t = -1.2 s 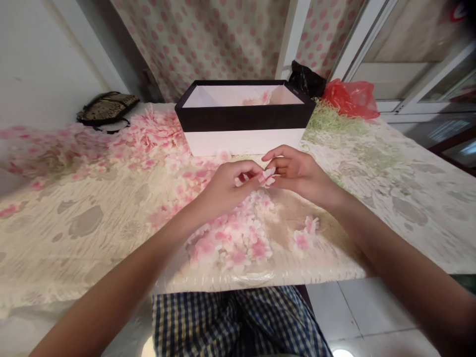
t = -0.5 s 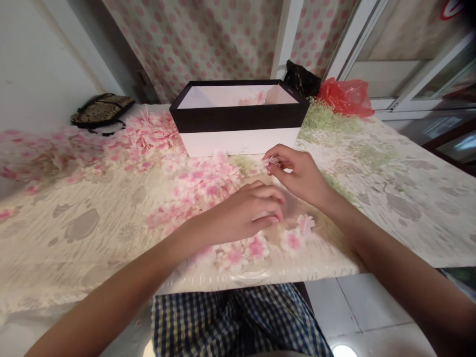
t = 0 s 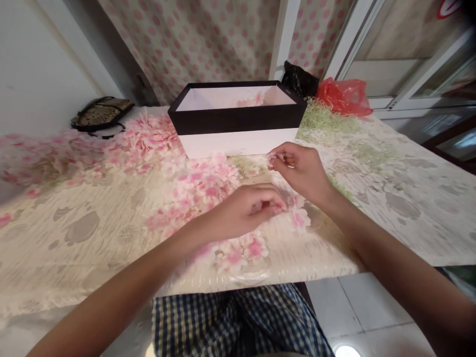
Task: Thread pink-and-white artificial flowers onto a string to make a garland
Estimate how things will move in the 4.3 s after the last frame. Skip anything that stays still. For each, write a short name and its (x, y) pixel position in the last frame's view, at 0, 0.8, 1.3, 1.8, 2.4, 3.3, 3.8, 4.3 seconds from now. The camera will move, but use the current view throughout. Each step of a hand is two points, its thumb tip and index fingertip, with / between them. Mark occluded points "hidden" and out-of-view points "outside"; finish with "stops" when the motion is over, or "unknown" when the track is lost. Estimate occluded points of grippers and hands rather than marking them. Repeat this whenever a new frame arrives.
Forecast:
pink-and-white artificial flower: (273, 157) (275, 178) (276, 179) (272, 189) (307, 131) hidden hidden hidden
pink-and-white flower petal layer: (297, 215) (275, 178) (275, 179) (271, 190) (310, 126) hidden hidden hidden
left hand: (283, 210)/(287, 216) (270, 185)/(267, 192) (269, 185)/(267, 195) (265, 194)/(259, 206) (217, 139)/(230, 139) (231, 186)/(237, 192) (235, 163)/(235, 167) (234, 164)/(230, 150)
right hand: (271, 159)/(270, 159) (271, 186)/(272, 178) (270, 187)/(271, 176) (272, 196)/(275, 186) (306, 151)/(309, 136) (270, 187)/(271, 192) (260, 176)/(251, 178) (264, 162)/(264, 166)

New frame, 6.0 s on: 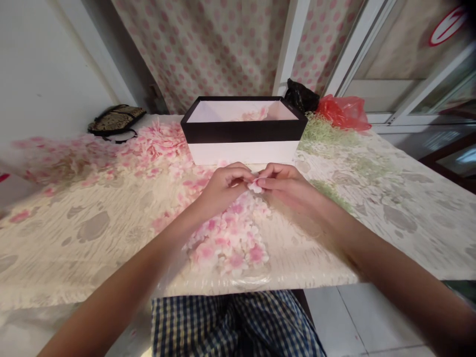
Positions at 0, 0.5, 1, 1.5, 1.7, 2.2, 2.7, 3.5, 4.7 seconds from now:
pink-and-white artificial flower: (255, 185) (258, 179) (258, 181) (258, 181) (258, 180) (256, 179) (250, 176) (249, 174) (254, 183)
left hand: (250, 183)/(259, 182) (258, 182)/(254, 163) (258, 184)/(253, 163) (255, 183)/(252, 164) (256, 184)/(252, 163) (253, 184)/(249, 160) (248, 178)/(241, 162) (246, 178)/(239, 165) (253, 183)/(247, 171)
right hand: (259, 182)/(266, 180) (259, 181)/(263, 164) (259, 183)/(261, 162) (259, 181)/(263, 161) (259, 181)/(263, 160) (259, 181)/(264, 160) (310, 172)/(300, 171) (295, 178)/(286, 177) (259, 187)/(260, 185)

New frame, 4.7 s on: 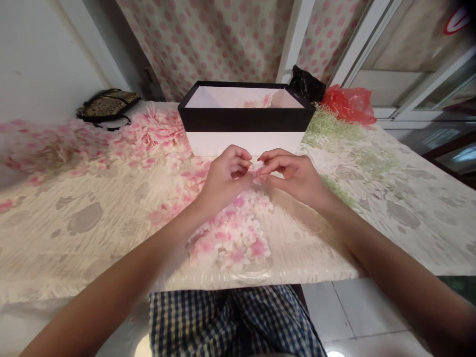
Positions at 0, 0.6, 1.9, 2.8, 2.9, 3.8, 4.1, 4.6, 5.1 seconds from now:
pink-and-white artificial flower: (257, 176) (259, 176) (256, 177) (261, 174) (261, 178) (274, 173) (285, 156) (273, 163) (270, 165)
left hand: (254, 176)/(249, 162) (262, 179)/(254, 168) (254, 178)/(247, 161) (260, 179)/(256, 166) (261, 179)/(257, 166) (252, 169)/(253, 161) (251, 169)/(254, 164) (259, 170)/(259, 170) (255, 172)/(256, 174)
right hand: (261, 180)/(263, 178) (260, 182)/(266, 177) (262, 182)/(261, 182) (261, 180)/(268, 178) (261, 179)/(266, 172) (275, 174)/(275, 176) (280, 159)/(287, 160) (273, 164)/(280, 164) (269, 166)/(276, 164)

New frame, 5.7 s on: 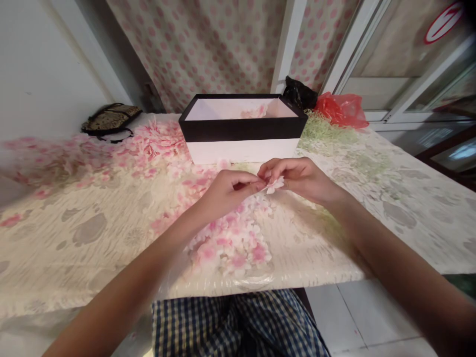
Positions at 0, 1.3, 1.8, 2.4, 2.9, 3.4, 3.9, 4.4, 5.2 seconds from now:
pink-and-white artificial flower: (274, 184) (270, 199) (278, 170) hidden hidden hidden hidden hidden hidden
pink-and-white artificial flower: hidden hidden hidden hidden hidden (252, 186) (248, 173) (258, 184) (273, 172)
left hand: (265, 185)/(267, 191) (269, 197)/(259, 208) (262, 180)/(263, 181) (278, 225)/(285, 221) (258, 203)/(261, 202) (256, 188)/(261, 183) (253, 173)/(252, 175) (260, 183)/(258, 181) (261, 204)/(266, 203)
right hand: (274, 186)/(273, 183) (268, 200)/(270, 194) (274, 171)/(279, 169) (307, 185)/(305, 182) (309, 181)/(298, 183) (283, 183)/(279, 184) (275, 179)/(276, 178) (262, 187)/(267, 185) (269, 174)/(270, 173)

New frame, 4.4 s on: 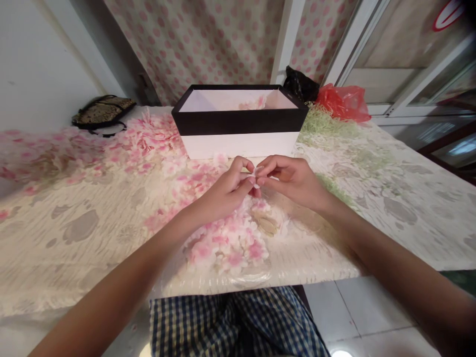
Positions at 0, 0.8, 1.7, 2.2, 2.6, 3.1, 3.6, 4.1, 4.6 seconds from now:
pink-and-white artificial flower: (254, 179) (271, 167) (260, 181) (257, 180) (257, 177) (268, 171) (277, 171) (272, 185) (274, 181)
left hand: (256, 179)/(254, 176) (258, 200)/(263, 199) (247, 182)/(255, 179) (258, 180)/(249, 154) (257, 179)/(249, 149) (260, 185)/(261, 173) (267, 196)/(268, 201) (258, 185)/(262, 184) (267, 189)/(263, 188)
right hand: (258, 183)/(264, 181) (266, 169)/(268, 168) (265, 195)/(267, 189) (260, 188)/(264, 187) (259, 184)/(263, 186) (260, 176)/(264, 172) (268, 177)/(274, 170) (271, 183)/(271, 177) (270, 176)/(275, 173)

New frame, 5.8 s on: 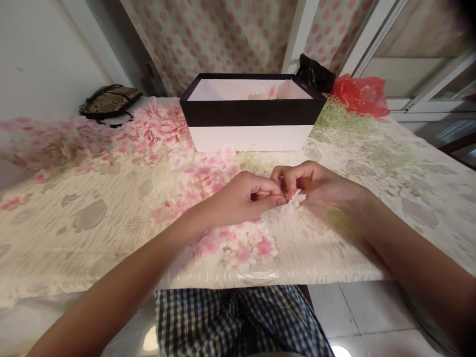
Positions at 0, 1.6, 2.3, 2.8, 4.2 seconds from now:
pink-and-white artificial flower: hidden (250, 184) (252, 179) (259, 171) (270, 181)
left hand: (286, 201)/(277, 215) (253, 194)/(258, 177) (251, 184)/(260, 177) (262, 175)/(258, 178) (273, 184)/(267, 187)
right hand: (294, 208)/(296, 200) (317, 187)/(317, 188) (316, 176)/(302, 171) (290, 179)/(288, 181) (273, 183)/(279, 184)

